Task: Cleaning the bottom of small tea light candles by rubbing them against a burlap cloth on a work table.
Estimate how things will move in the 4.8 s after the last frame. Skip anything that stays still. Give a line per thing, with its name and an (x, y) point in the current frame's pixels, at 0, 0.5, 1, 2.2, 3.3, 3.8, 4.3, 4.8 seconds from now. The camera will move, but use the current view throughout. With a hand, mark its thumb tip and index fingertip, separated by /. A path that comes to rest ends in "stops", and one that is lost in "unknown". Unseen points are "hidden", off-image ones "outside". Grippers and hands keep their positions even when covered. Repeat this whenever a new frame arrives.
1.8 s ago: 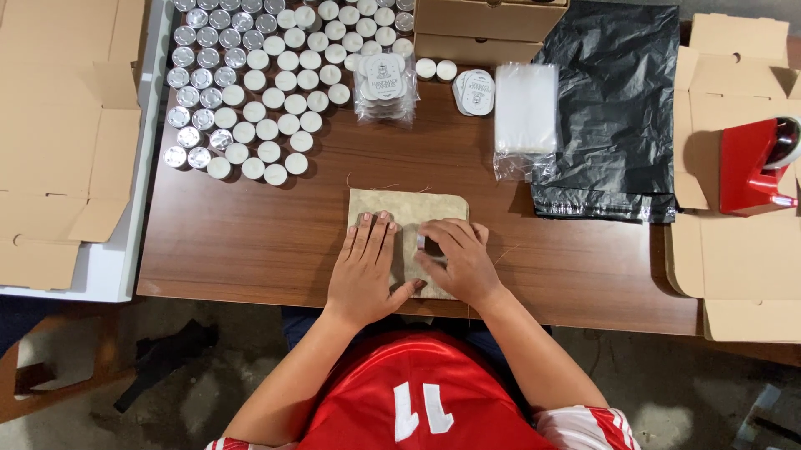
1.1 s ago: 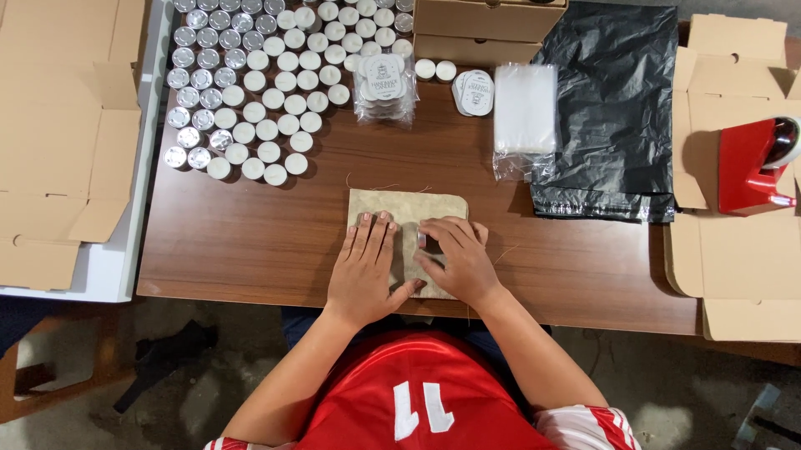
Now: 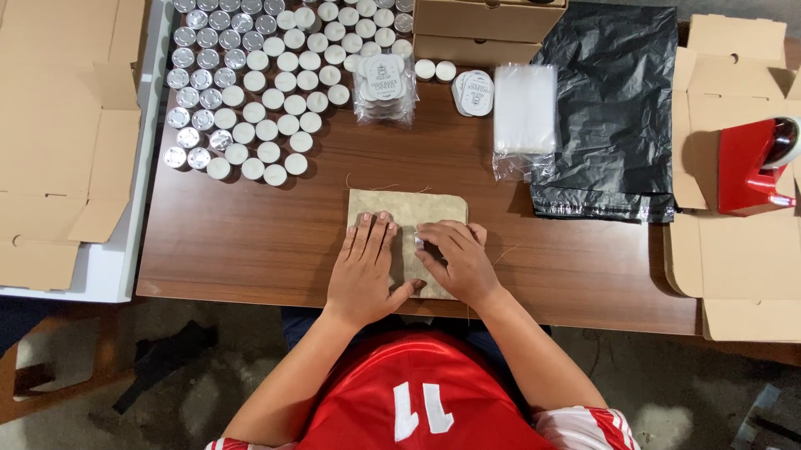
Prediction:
white tea light candle: (419, 243) (424, 239) (424, 246) (427, 241) (435, 246) (464, 213) (446, 217) (420, 262)
right hand: (418, 250)/(417, 235) (420, 248)/(418, 229) (418, 255)/(419, 235) (420, 250)/(428, 230) (426, 253)/(429, 229) (461, 220)/(464, 202) (441, 228)/(445, 206) (418, 276)/(415, 255)

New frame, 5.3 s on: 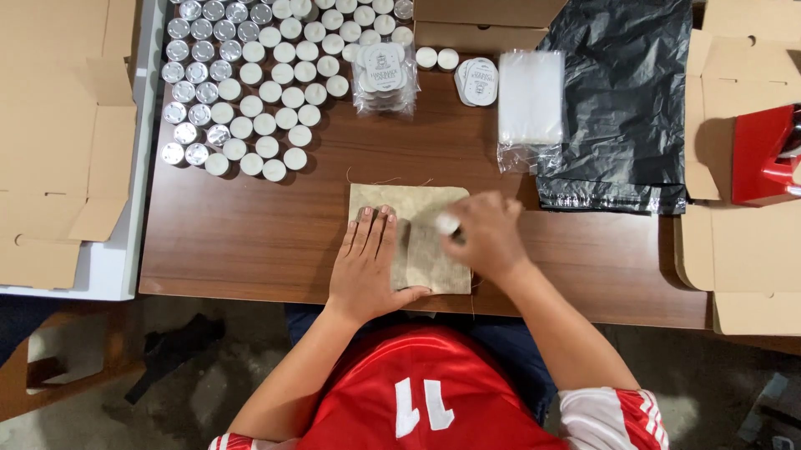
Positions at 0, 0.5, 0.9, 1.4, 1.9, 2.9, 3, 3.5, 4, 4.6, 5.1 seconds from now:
white tea light candle: (447, 224) (430, 224) (418, 222) (416, 215) (427, 186) (447, 233) (461, 220) (468, 225) (429, 252) (438, 233) (436, 241)
left hand: (430, 296)/(394, 216) (429, 300)/(392, 218) (429, 302)/(392, 219) (429, 302)/(385, 216) (420, 291)/(400, 268) (417, 288)/(399, 266) (417, 289)/(399, 265) (416, 289)/(396, 265) (414, 289)/(396, 264) (408, 282)/(395, 265) (412, 287)/(386, 232)
right hand: (438, 237)/(444, 208) (429, 241)/(425, 214) (417, 238)/(411, 213) (413, 227)/(411, 203) (424, 196)/(426, 176) (439, 248)/(439, 220) (457, 231)/(456, 207) (463, 245)/(466, 220) (431, 267)/(428, 244) (432, 245)/(429, 223) (428, 247)/(426, 231)

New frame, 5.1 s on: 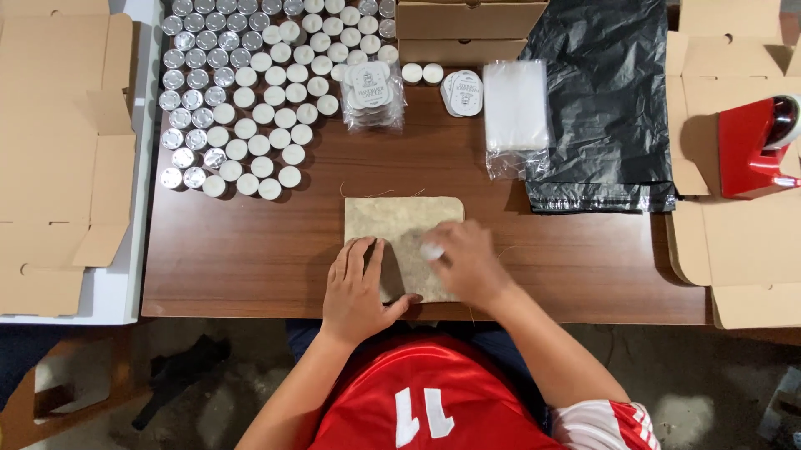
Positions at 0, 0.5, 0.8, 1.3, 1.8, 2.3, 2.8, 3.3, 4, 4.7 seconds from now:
white tea light candle: (432, 250) (422, 286) (459, 269) (448, 245) (408, 247) (375, 243) (369, 199) (378, 220) (465, 230) (564, 234)
left hand: (410, 297)/(381, 244) (412, 295)/(382, 240) (409, 296)/(382, 239) (413, 296)/(382, 240) (409, 295)/(384, 273) (393, 291)/(386, 280) stops
right hand: (424, 256)/(421, 241) (418, 299)/(414, 279) (454, 281)/(450, 261) (444, 254)/(436, 236) (407, 255)/(393, 240) (378, 252)/(368, 237) (369, 207)/(364, 193) (380, 231)/(375, 212) (459, 241)/(461, 221) (546, 244)/(561, 226)

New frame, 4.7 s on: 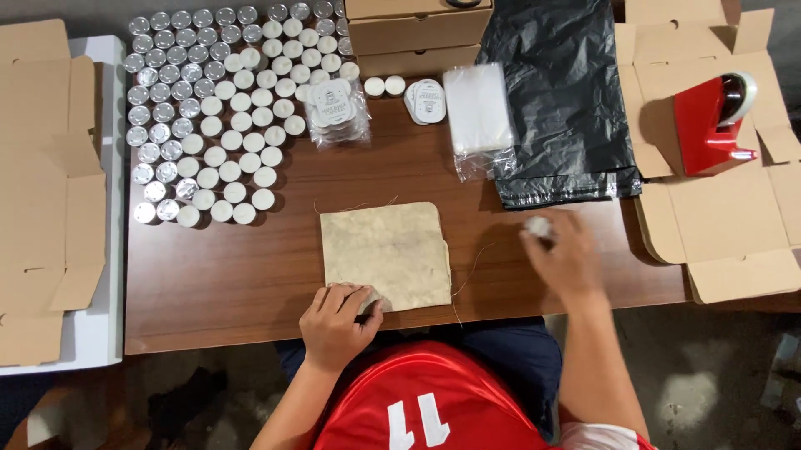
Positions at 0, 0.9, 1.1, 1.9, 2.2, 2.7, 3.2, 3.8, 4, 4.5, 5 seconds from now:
white tea light candle: (538, 228) (582, 226) stops
white tea light candle: (263, 199) (262, 198) (280, 198) (392, 252) (395, 268) (412, 236) (398, 288) (441, 214) (398, 276) (399, 264) (413, 230)
left hand: (377, 299)/(367, 293) (371, 300)/(362, 297) (372, 301)/(361, 298) (382, 299)/(353, 258) stops
right hand: (523, 239)/(535, 220) (290, 222)/(270, 208) (293, 218)/(275, 202) (387, 262)/(385, 244) (391, 278)/(387, 258) (409, 246)/(409, 229) (394, 299)/(392, 279) (434, 222)/(435, 206) (401, 290)/(394, 271) (397, 279)/(394, 253) (412, 242)/(413, 220)

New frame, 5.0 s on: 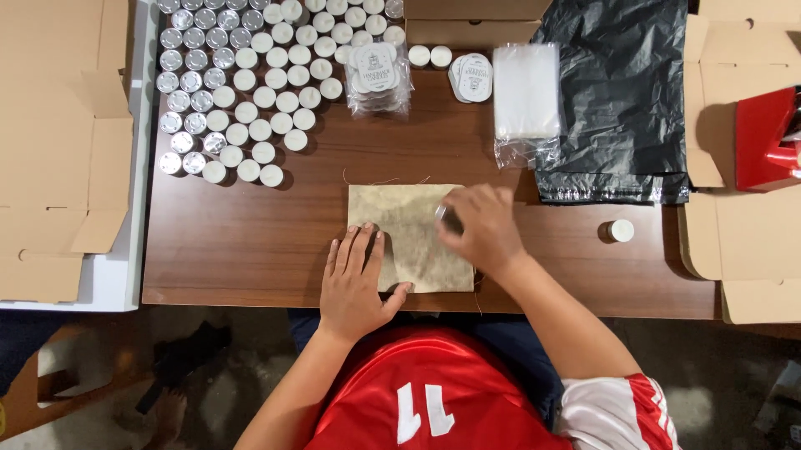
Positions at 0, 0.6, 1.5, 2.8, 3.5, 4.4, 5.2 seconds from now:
white tea light candle: (442, 214) (423, 244) (437, 225) (421, 254) (420, 257) (454, 205) (433, 243)
left hand: (407, 284)/(382, 237) (407, 285)/(382, 236) (408, 285)/(382, 233) (413, 281)/(397, 211) (419, 287)/(396, 211) stops
right hand: (438, 226)/(442, 204) (421, 256)/(418, 234) (432, 233)/(433, 221) (414, 267)/(414, 244) (415, 269)/(412, 250) (450, 212)/(445, 193) (429, 253)/(424, 233)

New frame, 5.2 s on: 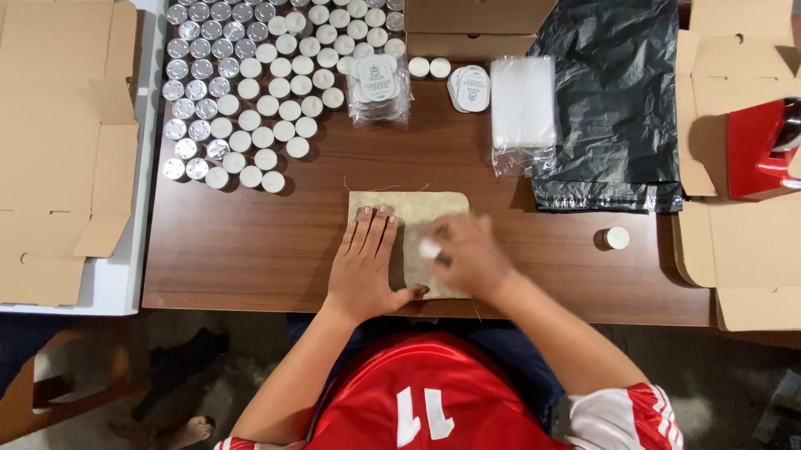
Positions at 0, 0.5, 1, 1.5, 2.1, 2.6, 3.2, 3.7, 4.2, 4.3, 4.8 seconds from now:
white tea light candle: (431, 249) (459, 222) (447, 232) (428, 267) (434, 252) (434, 252) (449, 233) (440, 268) (444, 262) (486, 226) (435, 224)
right hand: (427, 259)/(422, 239) (455, 233)/(454, 213) (438, 245)/(442, 223) (424, 275)/(425, 262) (439, 271)/(433, 230) (419, 269)/(426, 234) (444, 243)/(445, 224) (430, 283)/(433, 258) (434, 274)/(434, 253) (476, 232)/(481, 211) (426, 239)/(424, 214)

